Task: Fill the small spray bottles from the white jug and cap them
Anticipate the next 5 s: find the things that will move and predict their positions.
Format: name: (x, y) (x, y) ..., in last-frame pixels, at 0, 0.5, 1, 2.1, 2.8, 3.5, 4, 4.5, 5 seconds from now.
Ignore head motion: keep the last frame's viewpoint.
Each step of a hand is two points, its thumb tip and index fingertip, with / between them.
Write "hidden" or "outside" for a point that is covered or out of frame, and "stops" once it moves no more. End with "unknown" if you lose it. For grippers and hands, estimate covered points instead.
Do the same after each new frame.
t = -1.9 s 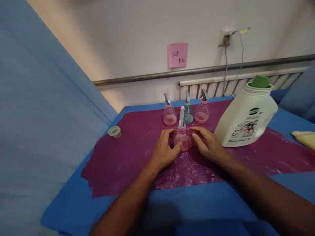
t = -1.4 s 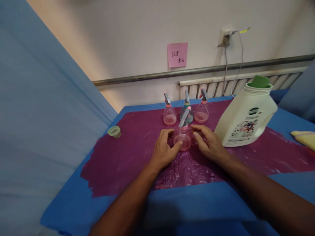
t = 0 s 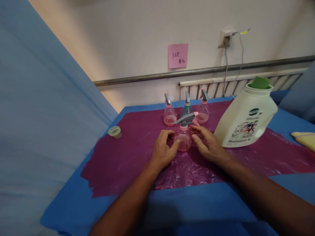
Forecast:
left hand: (177, 140)/(175, 136) (176, 140)/(175, 136) (177, 140)/(175, 134) (177, 140)/(176, 134) (175, 139)/(176, 134) (174, 139)/(175, 136) (175, 138)/(175, 136) (175, 138)/(176, 139) (188, 146)/(178, 128)
right hand: (193, 137)/(190, 127) (192, 137)/(189, 130) (192, 138)/(189, 130) (191, 139)/(187, 128) (193, 137)/(188, 131) (193, 137)/(188, 132) (193, 138)/(188, 129) (193, 139)/(187, 127) (201, 128)/(196, 120)

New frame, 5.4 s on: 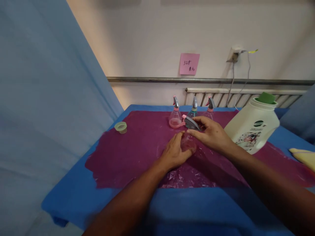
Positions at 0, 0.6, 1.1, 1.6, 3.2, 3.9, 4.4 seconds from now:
gray and pink spray head: (191, 123) (190, 126) (191, 126) (192, 125) (146, 144) (122, 157) (126, 152)
left hand: (193, 150)/(188, 135) (195, 150)/(190, 133) (195, 151)/(191, 131) (195, 151)/(192, 131) (188, 145)/(188, 133) (201, 160)/(190, 135) (183, 136)/(183, 130)
right hand: (188, 131)/(190, 123) (187, 133)/(187, 119) (188, 133)/(186, 121) (189, 134)/(187, 120) (149, 143)/(144, 142) (125, 159)/(126, 153) (153, 152)/(151, 146)

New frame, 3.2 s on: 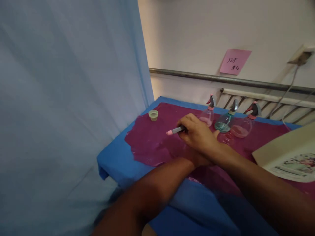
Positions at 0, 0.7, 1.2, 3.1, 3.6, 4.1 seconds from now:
gray and pink spray head: (178, 130) (152, 137) (159, 134) stops
white jug with green spout: (293, 155) (293, 155) (293, 155) (293, 155) outside outside
left hand: (218, 143)/(220, 132) (230, 162)/(220, 134) (216, 133)/(215, 128) (163, 123)/(157, 116) unknown
right hand: (181, 131)/(177, 129) (155, 140)/(156, 135) (190, 138)/(187, 133) unknown

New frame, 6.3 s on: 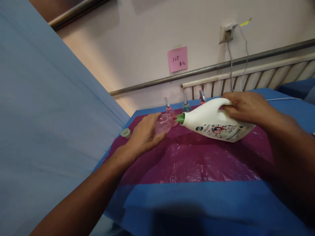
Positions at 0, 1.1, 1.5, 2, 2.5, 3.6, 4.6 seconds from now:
clear pink spray bottle: (164, 124) (165, 123) (165, 122) (166, 121) (167, 120) (171, 119) (173, 118)
left hand: (164, 132)/(163, 115) (159, 131)/(164, 115) (158, 131)/(164, 116) (157, 129)/(167, 112) (158, 127)/(169, 110) (159, 121)/(174, 108) (162, 119)/(177, 107)

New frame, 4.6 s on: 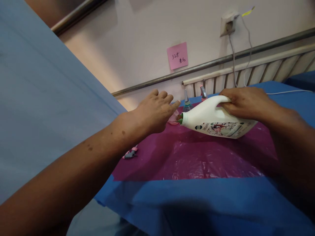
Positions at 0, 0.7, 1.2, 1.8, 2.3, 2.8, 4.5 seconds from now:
clear pink spray bottle: (173, 116) (157, 115) (151, 125) stops
white jug with green spout: (217, 118) (215, 117) (225, 117) (233, 113) (232, 114) (229, 114) (229, 114)
clear pink spray bottle: (172, 114) (172, 114) (172, 114) (172, 114) (172, 115) (172, 125) (185, 147)
gray and pink spray head: (168, 101) (168, 101) (168, 101) (168, 101) (168, 101) (166, 106) (182, 126)
left hand: (162, 117)/(177, 105) (160, 124)/(153, 109) (154, 129)/(146, 120) (153, 123)/(141, 113) (179, 117)/(166, 109) (177, 126)/(169, 116) (140, 155)/(142, 152)
right hand: (223, 105)/(222, 104) (228, 105)/(225, 104) (245, 117)/(245, 113) (244, 116)/(246, 111) (246, 113)/(251, 95) unknown

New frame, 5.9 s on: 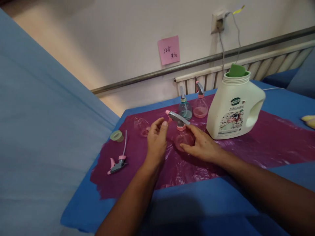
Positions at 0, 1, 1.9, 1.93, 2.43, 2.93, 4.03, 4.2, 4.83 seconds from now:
gray and pink spray head: (178, 119) (183, 125) (181, 125) (181, 124) (178, 124) (168, 113) (120, 160) (139, 162) (142, 165)
left hand: (166, 123)/(165, 121) (184, 129)/(182, 125) (186, 128)/(178, 125) (187, 128)/(176, 125) (186, 128)/(174, 122) (179, 119)/(169, 114) (144, 148)/(128, 144) (149, 156)/(137, 151) (147, 159)/(144, 152)

